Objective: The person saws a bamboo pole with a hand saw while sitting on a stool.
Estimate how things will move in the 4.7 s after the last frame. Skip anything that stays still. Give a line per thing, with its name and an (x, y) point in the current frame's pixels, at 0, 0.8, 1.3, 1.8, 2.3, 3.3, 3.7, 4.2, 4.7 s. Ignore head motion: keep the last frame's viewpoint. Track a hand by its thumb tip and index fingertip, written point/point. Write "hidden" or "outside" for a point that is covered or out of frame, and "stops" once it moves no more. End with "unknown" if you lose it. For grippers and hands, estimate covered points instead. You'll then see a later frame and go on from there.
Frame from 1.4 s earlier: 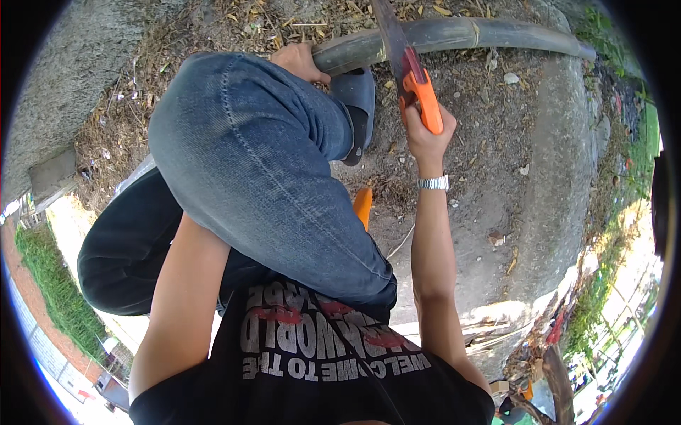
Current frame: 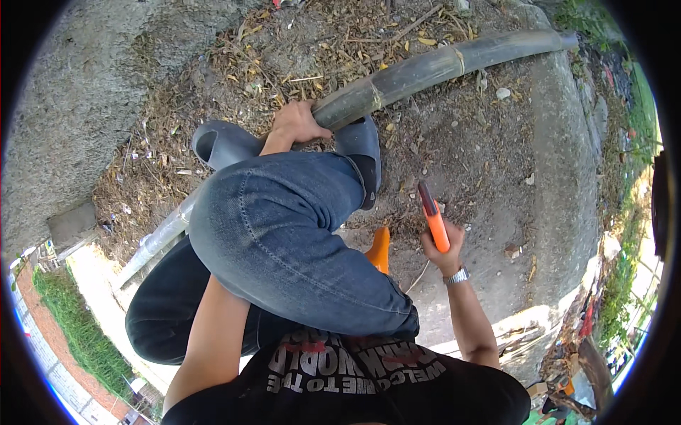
hand saw with orange handle: (421, 186) (405, 192) (375, 96) (374, 112) (386, 171) (360, 83) (377, 94) (447, 112) (409, 145)
long bamboo pole: (328, 114) (306, 112) (316, 104) (312, 114) (309, 112) (312, 106) (317, 103) (320, 104) (328, 111)
left hand: (330, 131)/(315, 101) (306, 124)/(294, 98) (318, 124)/(308, 103) (309, 132)/(301, 107) (303, 124)/(297, 103) (316, 126)/(303, 103) (317, 122)/(305, 101) (320, 122)/(304, 99) (328, 130)/(308, 102)
right hand: (423, 211)/(422, 200) (414, 216)/(416, 197) (388, 181)/(393, 173) (385, 189)/(387, 173) (397, 239)/(394, 214) (369, 145)/(379, 142) (386, 150)/(394, 147) (460, 198)/(463, 190) (424, 214)/(426, 204)

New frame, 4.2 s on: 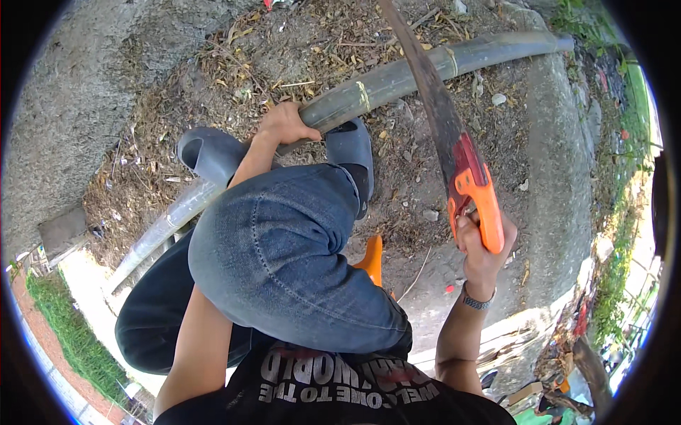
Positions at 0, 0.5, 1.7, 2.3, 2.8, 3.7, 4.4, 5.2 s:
hand saw with orange handle: (449, 133) (407, 161) (390, 179) (376, 98) (415, 105) (394, 133) (423, 145) (403, 152)
long bamboo pole: (316, 115) (324, 123) (312, 109) (315, 109) (316, 110) (307, 110) (323, 126) (320, 129)
left hand: (316, 134)/(299, 109) (324, 143)/(304, 113) (312, 124)/(304, 105) (315, 132)/(300, 109) (319, 130)/(300, 106) (312, 129)/(295, 104) (324, 148)/(298, 117) (321, 148)/(301, 116)
right hand: (459, 219)/(462, 211) (419, 231)/(422, 221) (391, 230)/(395, 227) (381, 148)/(389, 151) (454, 176)/(456, 184) (410, 205)/(409, 196) (431, 216)/(430, 206) (424, 222)/(424, 214)

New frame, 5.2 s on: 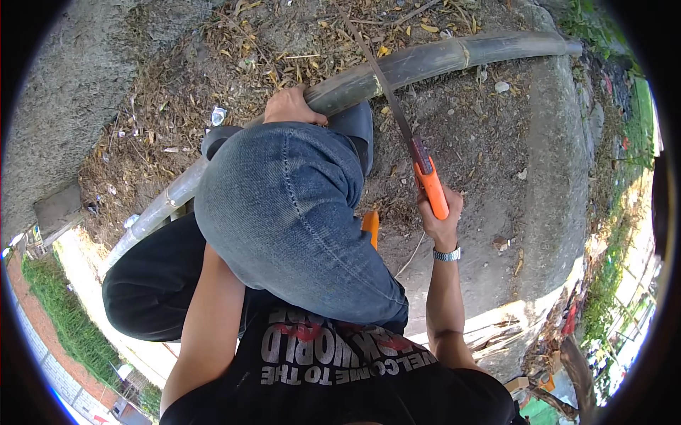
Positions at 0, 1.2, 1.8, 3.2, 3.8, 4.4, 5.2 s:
hand saw with orange handle: (404, 125) (397, 149) (394, 122) (407, 159) (404, 156) (410, 179) (395, 164)
long bamboo pole: (321, 100) (315, 99) (315, 99) (321, 100) (316, 99) (314, 99) (307, 98)
left hand: (322, 119)/(304, 87) (316, 117)/(302, 81) (314, 119)/(303, 84) (319, 119)/(305, 90) (320, 121)/(309, 87) (315, 115)/(302, 86) (305, 114)/(300, 86)
right hand: (422, 196)/(423, 188) (407, 182)/(410, 181) (403, 185)/(404, 173) (419, 231)/(421, 229) (406, 212)/(411, 211) (410, 217)/(411, 210) (402, 222)/(404, 220)

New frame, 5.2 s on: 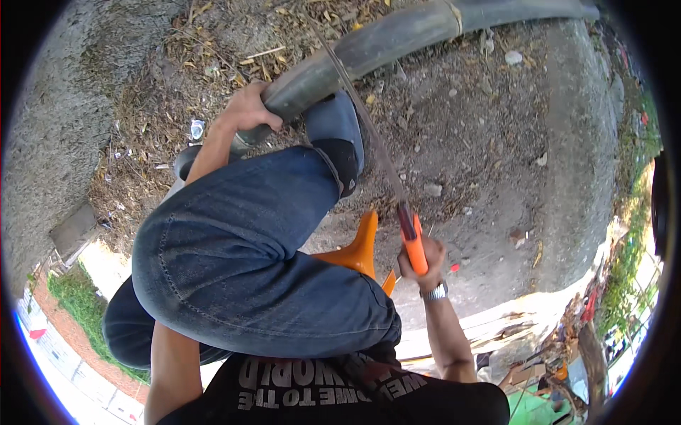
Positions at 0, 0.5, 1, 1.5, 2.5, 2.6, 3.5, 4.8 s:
hand saw with orange handle: (386, 165) (346, 60) (370, 131) (396, 181) (343, 101) (352, 145) (332, 68) (395, 211)
long bamboo pole: (281, 100) (292, 100) (285, 97) (286, 96) (278, 88) (284, 91) (282, 81) (278, 75)
left hand: (278, 120)/(273, 87) (283, 125)/(281, 92) (272, 113)/(275, 89) (273, 113)/(276, 88) (282, 109)/(276, 86) (283, 110)/(275, 85) (284, 99)/(276, 77) (279, 99)/(268, 75)
right hand: (397, 232)/(399, 230) (371, 188)/(376, 183) (383, 205)/(385, 197) (396, 244)/(396, 239) (349, 195)/(362, 189) (359, 241)/(369, 228) (331, 147)/(344, 144) (396, 277)/(398, 276)

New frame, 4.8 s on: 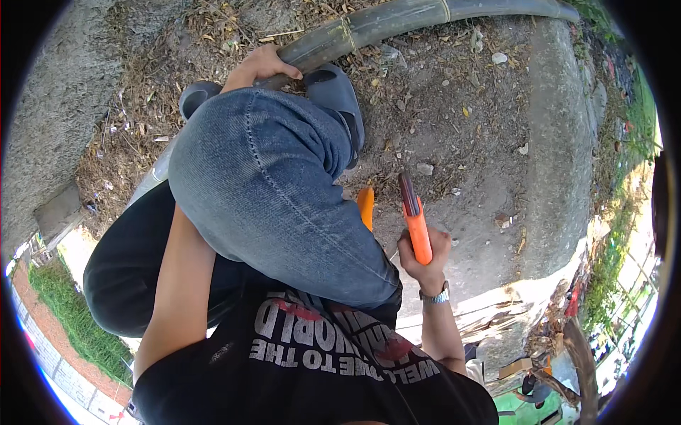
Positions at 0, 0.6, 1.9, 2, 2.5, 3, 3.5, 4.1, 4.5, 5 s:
hand saw with orange handle: (403, 172) (364, 16) (428, 103) (421, 105) (395, 89) (382, 87) (390, 87) (394, 78) (364, 42) (389, 66)
long bamboo pole: (297, 55) (308, 62) (320, 76) (311, 63) (312, 59) (311, 61) (314, 63) (312, 62) (313, 64) (309, 59)
left hand: (297, 75)/(286, 55) (315, 79)/(291, 57) (316, 94)/(304, 64) (307, 85)/(301, 56) (308, 77)/(292, 42) (311, 78)/(294, 45) (311, 79)/(296, 47) (311, 78)/(295, 47) (312, 80)/(297, 48) (306, 73)/(293, 42)
right hand: (404, 234)/(406, 232) (399, 66)/(407, 67) (436, 185)/(438, 173) (429, 191)/(431, 178) (410, 171)/(410, 161) (412, 163)/(413, 153) (428, 163)/(428, 152) (442, 146)/(439, 137) (406, 83)/(412, 91) (439, 128)/(441, 127)

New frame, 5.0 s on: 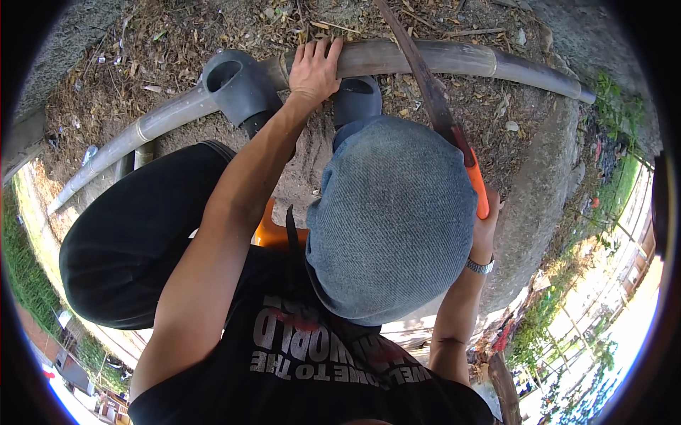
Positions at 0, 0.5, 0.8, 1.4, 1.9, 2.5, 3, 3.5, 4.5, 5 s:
hand saw with orange handle: (439, 112) (426, 109) (430, 114) (427, 119) (427, 130) (427, 134) (431, 143) (425, 145) (420, 128) (421, 169)
long bamboo pole: (348, 60) (347, 60) (346, 60) (347, 61) (345, 62) (340, 61) (340, 61) (339, 61) (339, 60) (334, 63)
left hand: (337, 71)/(341, 36) (336, 75)/(338, 38) (336, 73)/(337, 36) (337, 73)/(337, 37) (334, 77)/(334, 38) (330, 76)/(332, 36) (330, 75)/(331, 36) (327, 75)/(329, 37) (327, 75)/(328, 37) (325, 81)/(322, 37)
right hand: (463, 187)/(463, 185) (441, 185)/(440, 178) (446, 188)/(444, 185) (439, 190)/(438, 180) (436, 199)/(437, 191) (434, 202)/(435, 199) (440, 212)/(439, 205) (432, 210)/(432, 205) (424, 199)/(423, 194) (419, 206)/(420, 202)

